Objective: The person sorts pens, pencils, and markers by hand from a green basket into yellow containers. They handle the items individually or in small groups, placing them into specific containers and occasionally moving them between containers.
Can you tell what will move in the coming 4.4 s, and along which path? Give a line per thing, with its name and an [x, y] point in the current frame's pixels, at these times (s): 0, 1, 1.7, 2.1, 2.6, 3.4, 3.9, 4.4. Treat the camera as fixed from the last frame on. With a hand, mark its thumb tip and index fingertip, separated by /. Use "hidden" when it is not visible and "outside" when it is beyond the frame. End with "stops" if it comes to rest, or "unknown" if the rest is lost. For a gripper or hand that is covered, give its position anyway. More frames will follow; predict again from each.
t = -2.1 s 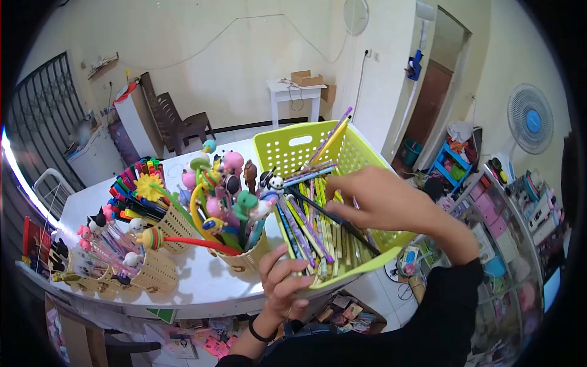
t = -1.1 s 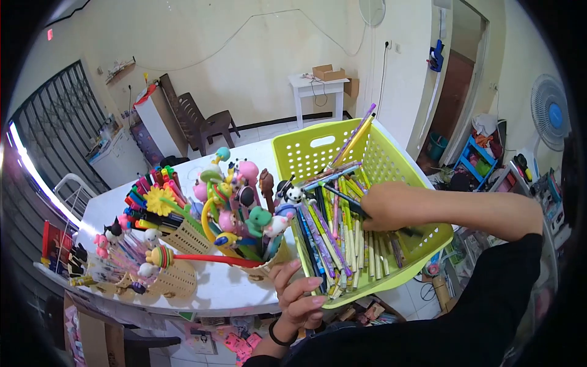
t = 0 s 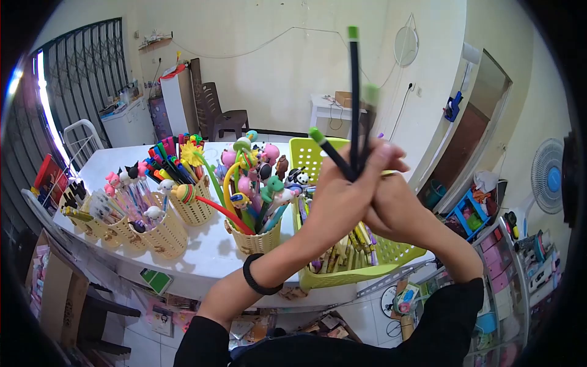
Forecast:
bunch of dark pencils with green ends: [354, 138] [191, 272] [227, 284] [216, 284] [213, 298] [217, 292] stops
bunch of dark pencils with green ends: hidden [313, 230] [306, 205] [303, 237] stops
left hand: [392, 152]/[391, 151] [195, 255]/[217, 257] [250, 257]/[259, 261] [239, 261]/[250, 266] [239, 273]/[250, 277] [244, 268]/[254, 275] stops
right hand: [353, 200]/[349, 178] [328, 210]/[320, 209] [319, 201]/[311, 203] [314, 223]/[305, 221] [322, 218]/[321, 218] [317, 216]/[321, 216] [315, 220]/[318, 219] [305, 218]/[309, 217]

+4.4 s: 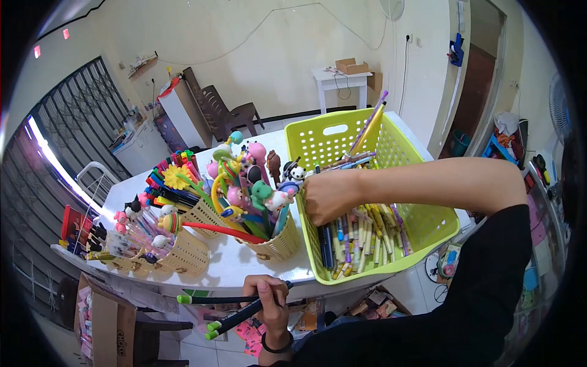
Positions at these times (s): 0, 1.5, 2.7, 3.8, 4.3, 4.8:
bunch of dark pencils with green ends: [235, 307] [231, 279] [164, 324] [137, 327] [143, 325] [147, 326]
bunch of dark pencils with green ends: [324, 229] [402, 106] [156, 331] [135, 326] [138, 322] [141, 326]
left hand: [256, 280]/[271, 285] [234, 274]/[265, 291] [145, 319]/[152, 319] [113, 321]/[121, 322] [124, 324]/[126, 322] [127, 323]/[130, 323]
right hand: [320, 209]/[324, 206] [399, 101]/[392, 104] [159, 341]/[147, 338] [153, 316]/[143, 319] [158, 316]/[151, 320] [161, 321]/[152, 325]

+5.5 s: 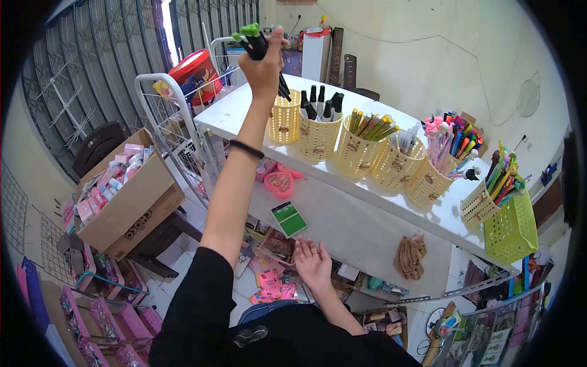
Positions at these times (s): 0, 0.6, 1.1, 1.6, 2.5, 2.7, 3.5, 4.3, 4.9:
bunch of dark pencils with green ends: [266, 62] [294, 94] stops
bunch of purple cat-topped pens: [543, 185] [543, 185] [543, 185] [536, 185] [519, 202] [516, 205] [538, 206] [542, 201] [541, 198]
yellow pen: [547, 187] [547, 187] [547, 187] [536, 184] [515, 197] [510, 200] [509, 213] stops
left hand: [279, 34]/[286, 49] [253, 43]/[246, 27] [513, 268]/[519, 251] [511, 260]/[515, 249] [508, 254]/[511, 250] [508, 254]/[510, 250] [516, 253]/[521, 244] [525, 224]/[520, 220] [526, 218]/[521, 224]
right hand: [321, 242]/[309, 240] [384, 255]/[376, 257] [520, 286]/[517, 282] [524, 196]/[524, 193] [513, 207]/[513, 201] [510, 213]/[509, 204] [532, 207]/[529, 196] [551, 184]/[549, 156] [557, 178]/[553, 156]

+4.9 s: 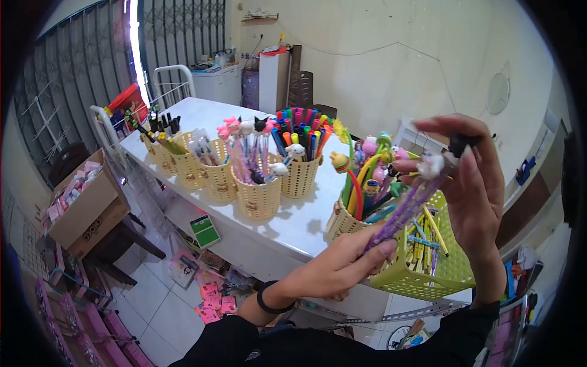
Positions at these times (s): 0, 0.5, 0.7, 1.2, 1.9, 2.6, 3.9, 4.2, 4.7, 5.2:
bunch of purple cat-topped pens: [408, 206] [189, 171] [177, 158] [229, 133] [254, 150] hidden hidden hidden hidden hidden
purple pen with animal topper: hidden hidden hidden hidden hidden [408, 213] [430, 211] [248, 164] [209, 168] [250, 152]
left hand: [392, 245]/[391, 254] [230, 195]/[249, 203] [197, 155]/[209, 160] [242, 141]/[242, 142] [244, 150]/[207, 128] [375, 302]/[379, 279] [441, 223]/[447, 188] [223, 142]/[214, 124] [164, 157]/[163, 143] [242, 137]/[240, 127]
right hand: [466, 152]/[448, 105] [495, 161]/[458, 107] [487, 176]/[451, 121] [475, 180]/[451, 122] [468, 178]/[457, 160] [419, 215]/[409, 213] [496, 175]/[493, 148] [429, 189]/[424, 187] [414, 210]/[407, 203] [410, 208]/[405, 202]

